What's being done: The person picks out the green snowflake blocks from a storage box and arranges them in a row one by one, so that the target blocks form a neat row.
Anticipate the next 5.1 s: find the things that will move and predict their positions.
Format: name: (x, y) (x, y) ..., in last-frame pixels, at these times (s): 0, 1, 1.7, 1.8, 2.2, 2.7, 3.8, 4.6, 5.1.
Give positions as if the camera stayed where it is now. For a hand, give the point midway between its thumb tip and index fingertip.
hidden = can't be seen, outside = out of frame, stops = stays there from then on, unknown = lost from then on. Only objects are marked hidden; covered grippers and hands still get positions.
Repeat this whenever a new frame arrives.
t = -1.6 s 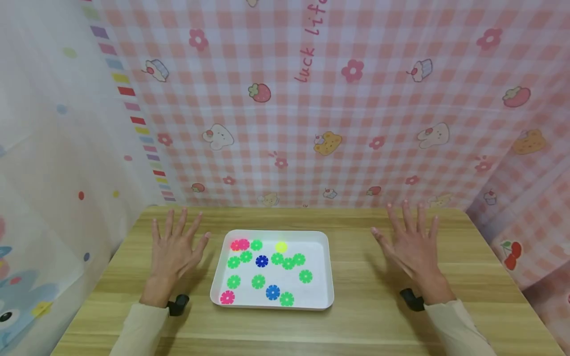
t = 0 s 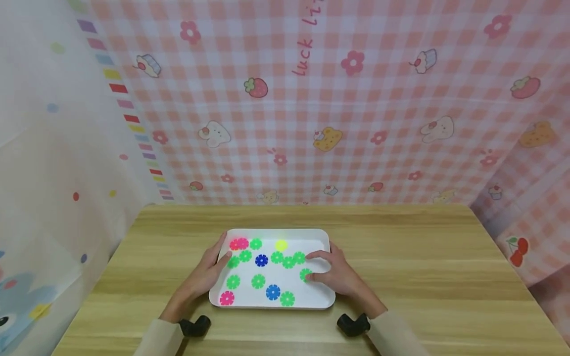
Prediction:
green snowflake block: (305, 275) (307, 274) (311, 275) (310, 275) (310, 268) (325, 249) (343, 248) (341, 255) (341, 257)
right hand: (303, 264) (304, 270) (309, 269) (309, 268) (310, 261) (324, 242) (341, 239) (336, 245) (336, 245)

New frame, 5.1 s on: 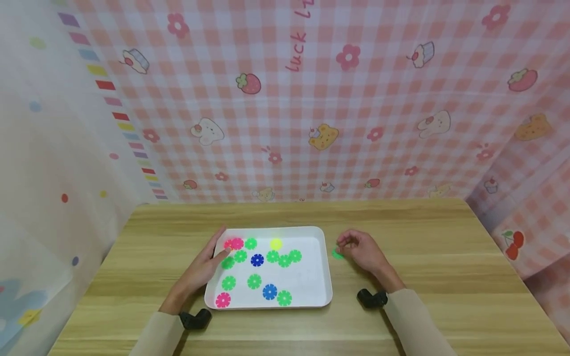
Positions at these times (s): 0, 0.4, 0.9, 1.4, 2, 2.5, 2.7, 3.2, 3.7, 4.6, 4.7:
green snowflake block: (296, 255) (296, 255) (296, 255) (296, 255) (295, 256) (295, 255) (295, 255) (294, 255) (292, 257) (309, 240) (314, 237)
right hand: (332, 243) (334, 241) (311, 233) (286, 248) (291, 251) (292, 252) (292, 253) (291, 254) (289, 255) (305, 236) (310, 233)

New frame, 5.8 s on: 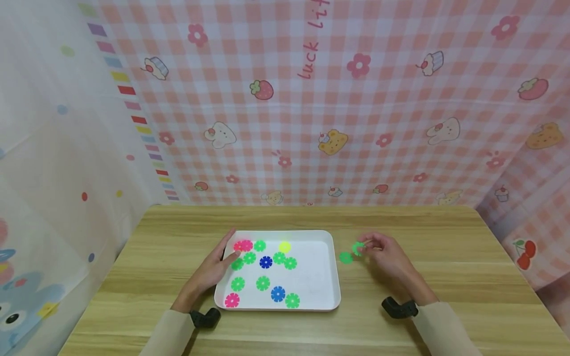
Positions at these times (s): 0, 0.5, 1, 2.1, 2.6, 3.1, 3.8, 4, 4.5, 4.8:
right hand: (353, 242) (355, 248) (354, 249) (355, 250) (345, 239) (309, 235) (288, 252) (286, 256) stops

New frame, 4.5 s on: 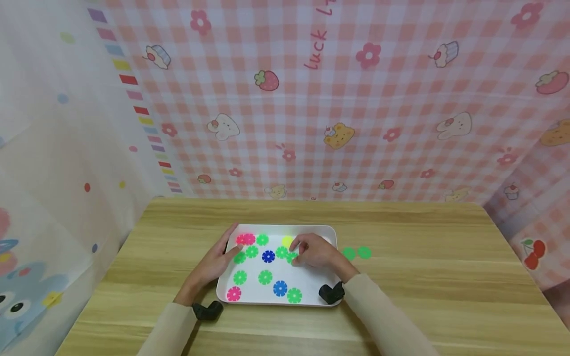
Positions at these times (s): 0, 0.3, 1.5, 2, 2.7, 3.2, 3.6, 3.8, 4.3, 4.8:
green snowflake block: (292, 258) (293, 258) (298, 252) (314, 242) (347, 236) (370, 242) (378, 249) (380, 251) stops
right hand: (289, 254) (290, 255) (296, 246) (312, 236) (344, 231) (365, 236) (373, 242) (374, 244) (372, 247) (371, 249)

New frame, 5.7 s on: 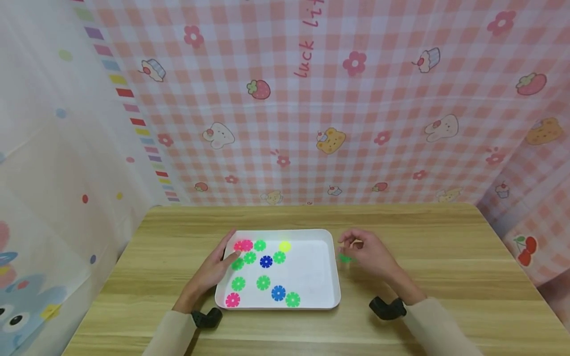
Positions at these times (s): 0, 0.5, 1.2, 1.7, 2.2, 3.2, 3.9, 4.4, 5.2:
green snowflake block: (293, 300) (293, 300) (293, 300) (293, 299) (292, 298) (292, 290) (299, 273) (318, 258) (358, 242)
right hand: (335, 244) (296, 269) (289, 285) (291, 289) (292, 292) (293, 282) (299, 266) (317, 252) (355, 237)

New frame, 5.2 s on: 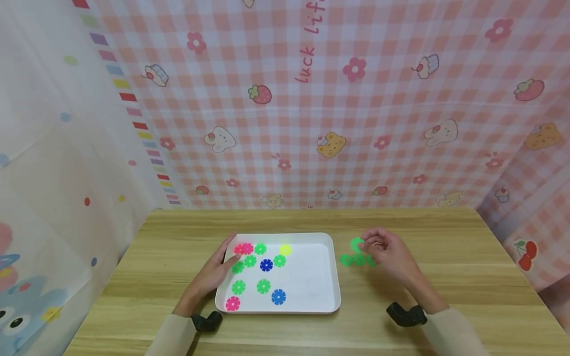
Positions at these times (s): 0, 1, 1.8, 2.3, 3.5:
green snowflake block: (358, 245) (388, 256) (387, 260) stops
right hand: (356, 240) (385, 249) (383, 254) (384, 253) (361, 234)

